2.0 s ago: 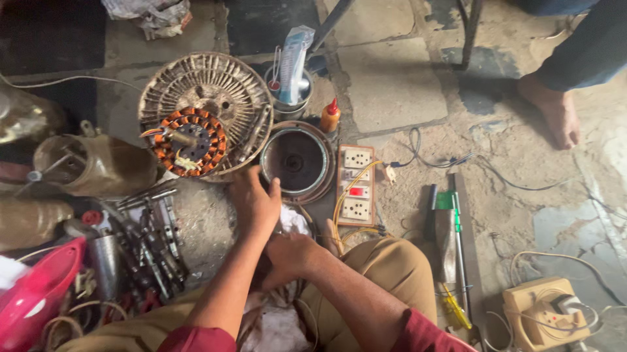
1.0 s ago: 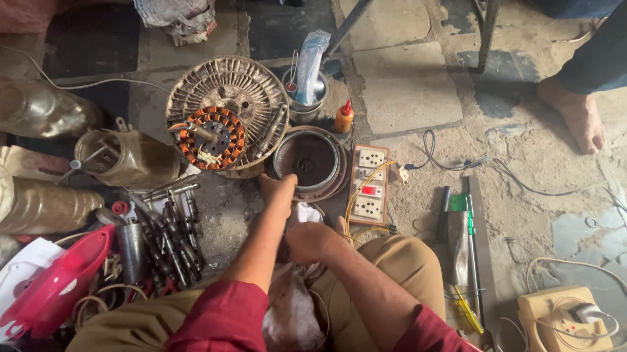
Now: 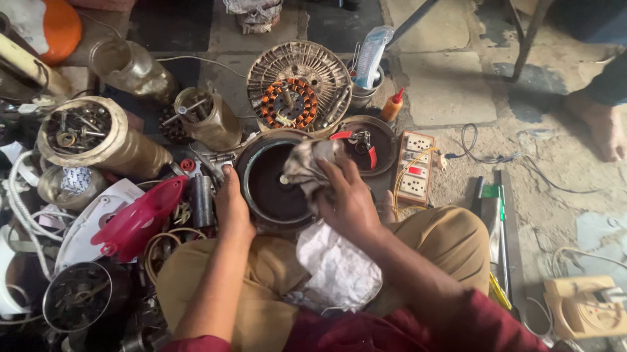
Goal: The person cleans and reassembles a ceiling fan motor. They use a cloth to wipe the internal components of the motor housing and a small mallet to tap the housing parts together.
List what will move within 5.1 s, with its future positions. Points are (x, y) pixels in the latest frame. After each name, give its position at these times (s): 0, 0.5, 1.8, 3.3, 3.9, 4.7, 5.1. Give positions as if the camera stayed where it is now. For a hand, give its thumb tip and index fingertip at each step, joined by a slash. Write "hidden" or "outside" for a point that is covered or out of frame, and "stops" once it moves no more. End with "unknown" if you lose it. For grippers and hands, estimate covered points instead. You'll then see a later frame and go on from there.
round metal motor housing: (279, 181) (270, 176) (284, 177) (264, 163) (237, 169) (245, 172) (240, 174)
dirty grey rag: (312, 164) (277, 162) (344, 150) (293, 235) (328, 206) (272, 219) (263, 180)
left hand: (225, 169)/(244, 166) (232, 177)/(242, 174) (228, 181)/(258, 171) (232, 178)/(224, 176) (226, 185)/(217, 161) (236, 185)/(226, 165) (229, 184)/(222, 164)
right hand: (320, 197)/(325, 160) (266, 176)/(266, 165) (349, 159)/(332, 156) (295, 198)/(297, 178) (343, 193)/(345, 193) (278, 211)/(273, 206) (281, 202)/(262, 179)

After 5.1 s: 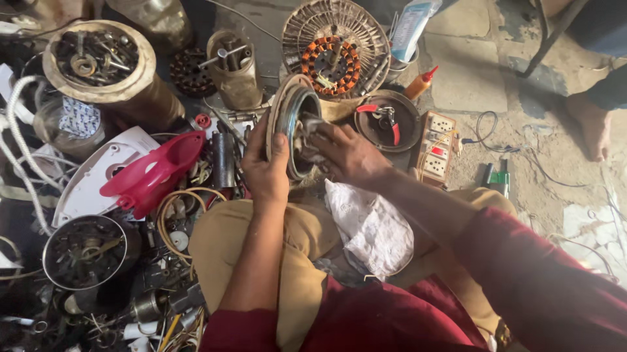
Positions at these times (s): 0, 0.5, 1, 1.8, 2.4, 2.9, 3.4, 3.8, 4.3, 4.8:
round metal motor housing: (294, 127) (316, 123) (305, 128) (314, 121) (309, 141) (324, 154) (301, 156) (310, 144) (270, 154) (251, 167)
dirty grey rag: (312, 139) (320, 168) (328, 143) (322, 148) (307, 162) (315, 174) (311, 168) (327, 137) hidden hidden
left hand: (284, 136)/(272, 114) (310, 144)/(296, 117) (291, 143)/(280, 117) (300, 149)/(290, 116) (261, 133)/(292, 125) (287, 134)/(299, 125) (289, 139)/(292, 133) (303, 143)/(294, 124) (246, 146)/(250, 137) (238, 160)/(233, 150)
right hand: (324, 166)/(311, 138) (323, 138)/(309, 128) (335, 161)/(341, 139) (305, 162)/(304, 148) (288, 190)/(307, 172) (309, 183)/(314, 181) (311, 171)/(321, 178) (326, 104)/(316, 106) (333, 182)/(332, 147) (272, 206)/(269, 195)

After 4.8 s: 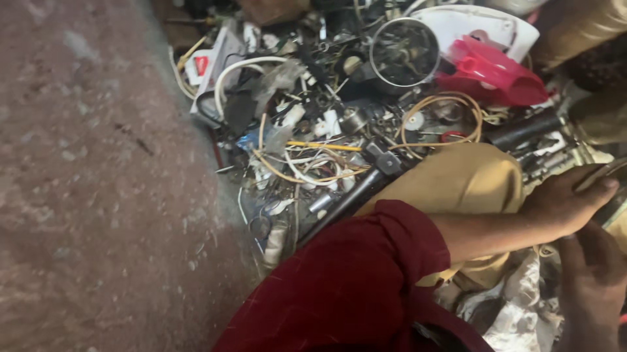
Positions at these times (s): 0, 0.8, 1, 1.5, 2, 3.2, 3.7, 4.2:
round metal motor housing: (607, 200) (624, 253) outside outside outside outside outside outside
left hand: (616, 183)/(608, 172) (404, 140)/(402, 130) (282, 161)/(277, 150) (241, 175)/(241, 168) (244, 177)/(246, 169) (249, 161)/(256, 152) (379, 74)/(414, 50) outside
right hand: (564, 237)/(570, 229) outside outside outside outside outside outside outside

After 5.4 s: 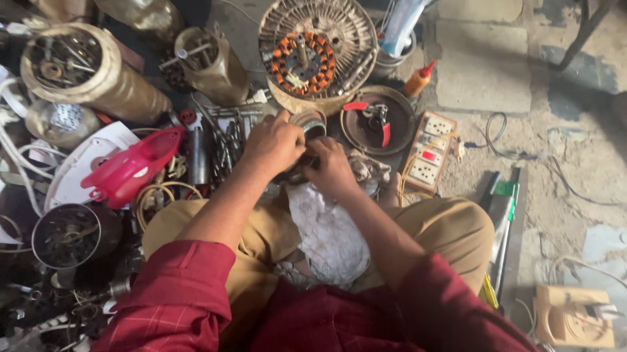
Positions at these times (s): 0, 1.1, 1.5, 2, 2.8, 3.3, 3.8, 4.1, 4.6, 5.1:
round metal motor housing: (306, 137) (272, 130) (271, 129) (270, 133) (267, 132) (265, 135) (279, 140) (269, 142) (267, 137) (269, 131)
orange hacksaw blade: hidden (295, 164) (278, 161) (284, 164) (278, 171) (279, 158) (274, 174) (276, 177) (269, 173) (271, 171)
left hand: (303, 150)/(299, 143) (275, 118)/(268, 105) (270, 118)/(265, 107) (265, 121)/(262, 109) (262, 119)/(257, 108) (258, 120)/(253, 109) (277, 122)/(268, 119) (262, 130)/(254, 121) (264, 122)/(258, 110) (266, 117)/(259, 107)
right hand: (306, 168)/(308, 147) (307, 173)/(301, 152) (286, 171)/(275, 154) (286, 173)/(273, 157) (284, 175)/(278, 162) (283, 173)/(275, 160) (280, 180)/(276, 166) (279, 182)/(272, 170) (281, 181)/(270, 164) (280, 176)/(271, 161)

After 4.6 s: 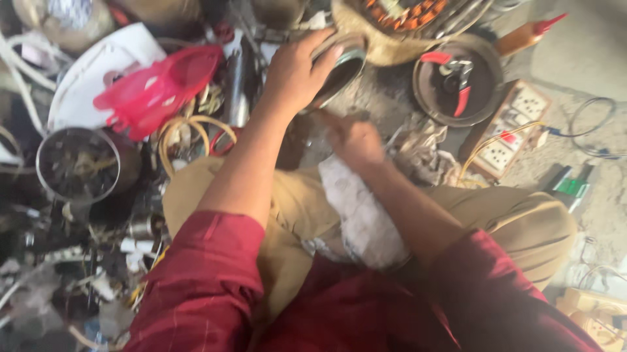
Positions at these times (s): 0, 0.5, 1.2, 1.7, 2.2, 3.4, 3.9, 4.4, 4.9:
round metal motor housing: (336, 70) (340, 63) (325, 74) (346, 75) (344, 66) (343, 79) (347, 77) (348, 81) (350, 75)
orange hacksaw blade: (319, 116) (321, 113) (307, 129) (326, 120) (343, 111) (337, 127) (343, 119) (332, 133) (345, 116)
left hand: (341, 49)/(335, 31) (343, 43)/(335, 26) (325, 76)/(306, 54) (349, 57)/(338, 48) (348, 54)/(334, 50) (335, 90)/(331, 49) (349, 74)/(341, 50) (350, 72)/(342, 47) (353, 71)/(344, 45)
right hand: (331, 129)/(323, 106) (330, 122)/(324, 102) (313, 134)/(308, 118) (331, 137)/(330, 129) (340, 131)/(349, 129) (334, 138)/(332, 125) (338, 137)/(335, 123) (341, 140)/(336, 124) (346, 137)/(338, 115)

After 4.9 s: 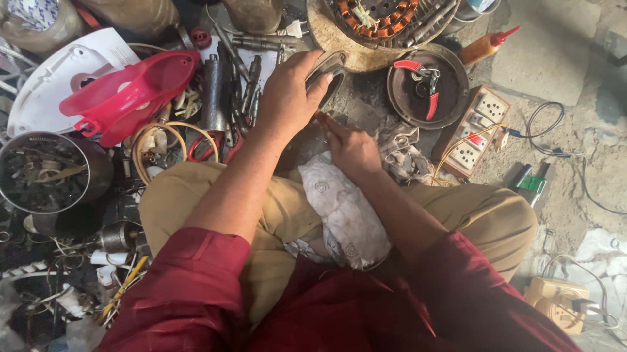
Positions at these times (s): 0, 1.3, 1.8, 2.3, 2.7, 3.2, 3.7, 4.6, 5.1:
round metal motor housing: (326, 80) (325, 75) (316, 82) (327, 80) (327, 82) (326, 79) (312, 78) (326, 69) (318, 71)
orange hacksaw blade: (322, 119) (321, 136) (313, 131) (312, 131) (312, 132) (316, 120) (322, 118) hidden hidden
left hand: (329, 76)/(319, 50) (332, 75)/(322, 48) (309, 78)/(298, 72) (325, 68)/(315, 57) (326, 68)/(313, 61) (325, 64)/(312, 58) (321, 91)/(298, 62) (329, 72)/(316, 49) (323, 86)/(295, 44)
right hand: (324, 139)/(315, 118) (322, 142)/(317, 124) (320, 143)/(308, 123) (321, 143)/(316, 128) (318, 141)/(311, 123) (320, 137)/(312, 120) (322, 130)/(317, 114) (318, 134)/(316, 119) (308, 115)/(304, 122)

